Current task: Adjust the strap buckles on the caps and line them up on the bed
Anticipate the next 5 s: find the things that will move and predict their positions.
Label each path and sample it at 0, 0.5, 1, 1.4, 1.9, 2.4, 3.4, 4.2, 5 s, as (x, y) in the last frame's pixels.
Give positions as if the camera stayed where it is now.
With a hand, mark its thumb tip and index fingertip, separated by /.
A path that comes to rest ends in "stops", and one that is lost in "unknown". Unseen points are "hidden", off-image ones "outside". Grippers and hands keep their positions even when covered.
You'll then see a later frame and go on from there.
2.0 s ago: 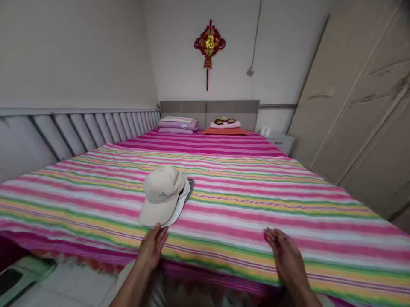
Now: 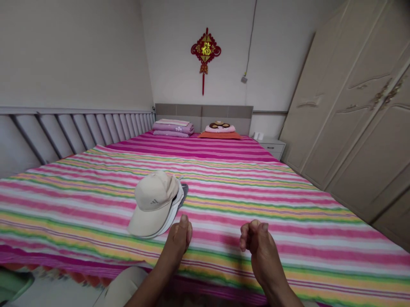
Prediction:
beige baseball cap: (153, 200) (153, 200) (153, 200) (153, 200) (152, 199) (151, 193) (204, 231) (224, 279) outside
left hand: (185, 213)/(187, 241) (176, 229)/(171, 245) (151, 236)/(150, 241) (144, 236)/(143, 238) (140, 231)/(139, 230) (144, 219)/(143, 214) (190, 278)/(190, 266) (186, 243)/(196, 245) (204, 267)/(204, 261)
right hand: (263, 222)/(248, 235) (220, 269)/(222, 263) (215, 266)/(216, 280) (215, 270)/(214, 287) (214, 273)/(214, 290) (215, 274)/(214, 290) (234, 218)/(229, 210) (258, 242)/(251, 236) (280, 298)/(269, 290)

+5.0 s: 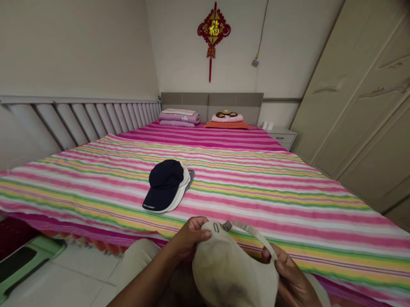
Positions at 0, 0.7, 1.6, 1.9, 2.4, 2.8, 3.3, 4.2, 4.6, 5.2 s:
beige baseball cap: (232, 269) (224, 277) (224, 279) (222, 279) (219, 277) (214, 277) (216, 284) (216, 282) (217, 286) (216, 287)
left hand: (209, 233)/(209, 230) (202, 239)/(202, 238) (215, 233)/(214, 232) (216, 231)/(215, 230) (218, 223)/(216, 224) (223, 227)/(222, 221) (225, 237)/(224, 229) (218, 238)/(218, 227) (219, 248)/(218, 232) (220, 249)/(222, 231)
right hand: (277, 260)/(267, 255) (269, 267)/(262, 263) (275, 265)/(267, 271) (274, 258)/(265, 260) (266, 251)/(259, 255) (241, 236)/(241, 237) (229, 234)/(233, 249) (237, 233)/(237, 243) (233, 233)/(238, 244) (232, 230)/(233, 243)

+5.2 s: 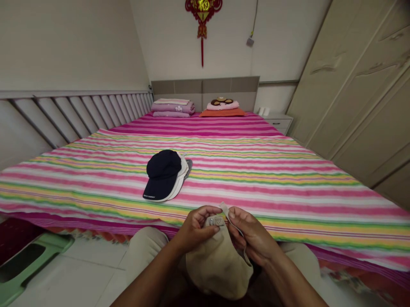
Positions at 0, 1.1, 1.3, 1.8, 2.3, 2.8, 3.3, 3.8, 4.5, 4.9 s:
left hand: (220, 229)/(221, 213) (209, 214)/(212, 211) (209, 213)/(213, 211) (210, 215)/(214, 212) (211, 219)/(214, 213) (213, 222)/(215, 214) (217, 224)/(216, 214) (218, 228)/(217, 217) stops
right hand: (230, 210)/(232, 222) (230, 210)/(232, 231) (226, 215)/(233, 239) (224, 218)/(232, 242) (222, 216)/(225, 233) (221, 219)/(226, 228) (221, 218)/(225, 226) (225, 221)/(229, 221) stops

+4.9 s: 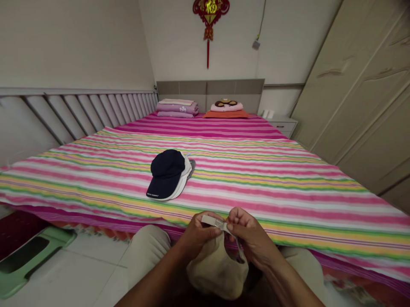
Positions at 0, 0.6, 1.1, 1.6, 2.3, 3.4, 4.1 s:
beige baseball cap: (217, 264) (217, 266) (217, 265) (217, 266) (217, 266) (219, 265) (227, 257)
left hand: (221, 231)/(220, 220) (222, 235)/(221, 223) (220, 234)/(220, 222) (219, 237)/(222, 224) (220, 235)/(223, 237) (219, 230)/(220, 236) (211, 218)/(213, 221)
right hand: (227, 223)/(232, 222) (223, 225)/(231, 223) (224, 228)/(228, 234) (225, 227)/(231, 236) (225, 228)/(232, 237) (227, 222)/(232, 235) (239, 215)/(244, 227)

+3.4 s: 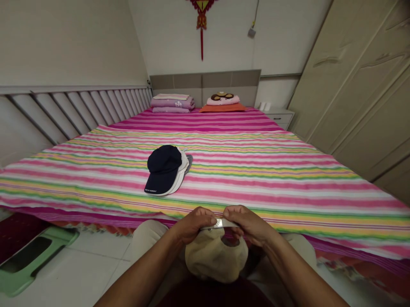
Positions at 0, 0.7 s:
beige baseball cap: (216, 252) (223, 244)
left hand: (216, 221)/(216, 226) (207, 209)/(209, 212)
right hand: (223, 212)/(228, 224) (234, 205)/(239, 216)

